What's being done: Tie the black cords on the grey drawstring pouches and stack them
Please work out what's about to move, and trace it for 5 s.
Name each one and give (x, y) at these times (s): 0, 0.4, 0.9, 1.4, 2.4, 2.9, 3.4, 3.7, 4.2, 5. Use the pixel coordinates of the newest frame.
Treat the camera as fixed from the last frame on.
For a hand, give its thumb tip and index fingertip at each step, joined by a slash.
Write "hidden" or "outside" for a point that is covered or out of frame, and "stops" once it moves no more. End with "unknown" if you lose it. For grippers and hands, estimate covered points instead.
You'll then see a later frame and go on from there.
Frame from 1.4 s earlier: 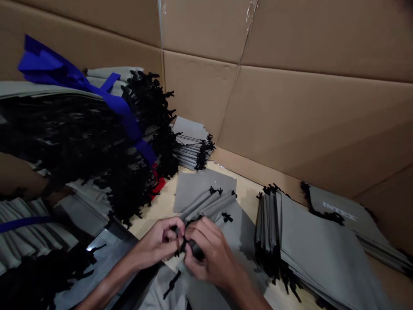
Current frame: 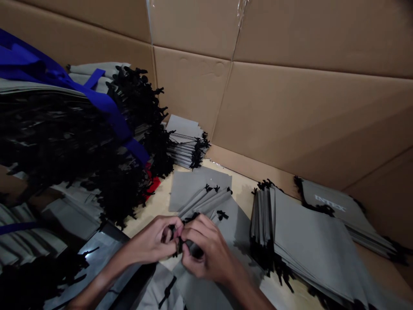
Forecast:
left hand: (175, 247)/(175, 241) (183, 237)/(178, 235) (183, 240)/(181, 232) (174, 242)/(182, 238) (168, 237)/(171, 240) (170, 232)/(167, 231) (166, 233)/(161, 237) (164, 230)/(162, 229) (167, 232)/(160, 225) (172, 232)/(172, 231)
right hand: (188, 247)/(180, 245) (187, 242)/(180, 239) (186, 243)/(181, 240) (182, 245)/(170, 230) (176, 235)/(170, 238) (177, 231)/(172, 231) (179, 232)/(173, 232) stops

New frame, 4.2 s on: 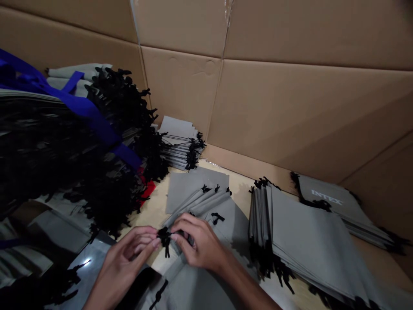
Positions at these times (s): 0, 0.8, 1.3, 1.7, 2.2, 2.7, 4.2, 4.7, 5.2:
grey drawstring pouch with black cord: (189, 213) (190, 213) (189, 214) (189, 213) (187, 216) (188, 209) (197, 206) (190, 210) (191, 210)
left hand: (161, 240)/(154, 233) (167, 240)/(167, 238) (162, 242)/(164, 239) (166, 239)/(164, 245) (156, 232)/(164, 226) (166, 231)/(164, 225) (157, 236)/(158, 225) (159, 235)/(154, 227) (159, 236)/(157, 231)
right hand: (175, 239)/(169, 237) (175, 236)/(171, 240) (169, 241)/(168, 240) (172, 240)/(171, 248) (173, 241)/(169, 244) (171, 233)/(170, 232) (162, 236)/(159, 227) (164, 237)/(159, 232) (167, 240)/(161, 236)

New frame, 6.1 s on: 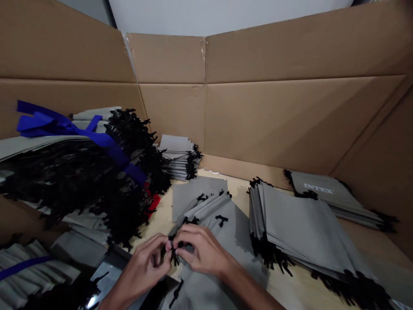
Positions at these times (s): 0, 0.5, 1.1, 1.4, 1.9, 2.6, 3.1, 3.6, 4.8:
right hand: (179, 252)/(173, 251) (178, 251)/(174, 251) (174, 257)/(175, 254) (176, 250)/(176, 250) (177, 248)/(173, 247) (176, 252)/(174, 250) (180, 252)/(176, 247) (183, 257)/(176, 253) (179, 244)/(178, 243)

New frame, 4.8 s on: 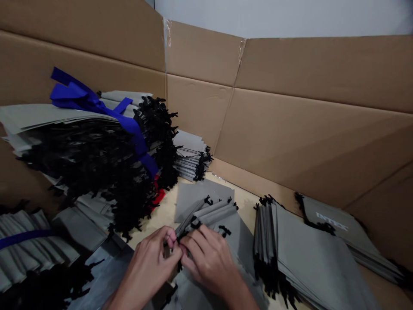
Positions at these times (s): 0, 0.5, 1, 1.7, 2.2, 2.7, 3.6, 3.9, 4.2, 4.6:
left hand: (174, 248)/(175, 248) (175, 246)/(175, 249) (176, 245)/(173, 250) (172, 249)/(170, 250) (177, 247)/(172, 251) (178, 242)/(175, 245) (159, 239)/(152, 248) (164, 245)/(163, 248) (172, 241)/(168, 234) (169, 239)/(165, 235)
right hand: (182, 247)/(181, 245) (180, 247)/(180, 245) (182, 249)/(178, 245) (181, 247)/(181, 249) (180, 250)/(178, 249) (183, 252)/(181, 250) (176, 237)/(171, 232) (180, 233)/(173, 229) stops

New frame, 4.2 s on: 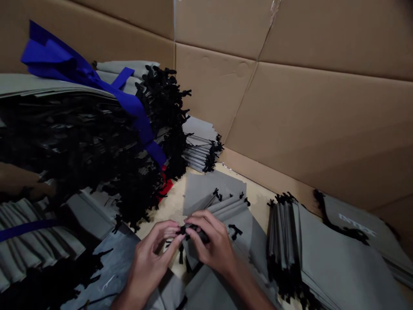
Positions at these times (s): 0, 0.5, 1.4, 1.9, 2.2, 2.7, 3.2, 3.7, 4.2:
left hand: (181, 236)/(176, 229) (177, 234)/(174, 229) (178, 233)/(183, 229) (178, 233)/(181, 230) (181, 232)/(181, 236) (185, 225)/(181, 228) (183, 224)/(180, 223) (182, 225)/(182, 217) (183, 220)/(185, 214)
right hand: (190, 229)/(184, 223) (190, 228)/(184, 222) (192, 229)/(184, 233) (187, 235)/(179, 230) (187, 237)/(184, 242) (190, 228)/(186, 235) (184, 226)/(179, 220) (210, 227)/(195, 207) (193, 227)/(193, 223)

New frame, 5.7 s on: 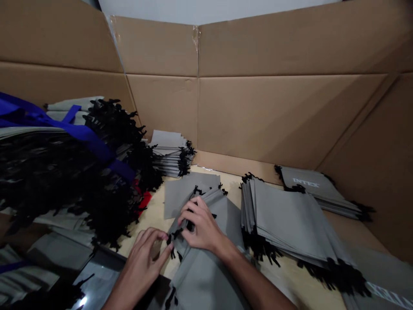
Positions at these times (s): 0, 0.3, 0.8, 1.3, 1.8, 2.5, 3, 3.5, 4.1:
grey drawstring pouch with black cord: (185, 220) (183, 223) (184, 226) (187, 227) (176, 221) (168, 216) (170, 212) (172, 209) (172, 208)
left hand: (169, 244)/(167, 245) (165, 242)/(168, 245) (180, 238)/(177, 237) (188, 232)/(183, 221) (168, 230)/(169, 213) (148, 233)/(148, 225) (148, 231)/(150, 225) (148, 229)/(152, 225) (151, 229)/(152, 228)
right hand: (185, 229)/(180, 228) (189, 227)/(184, 228) (192, 224)/(186, 225) (199, 224)/(195, 220) (181, 226)/(180, 228) (167, 224)/(163, 226) (155, 226)/(149, 224) stops

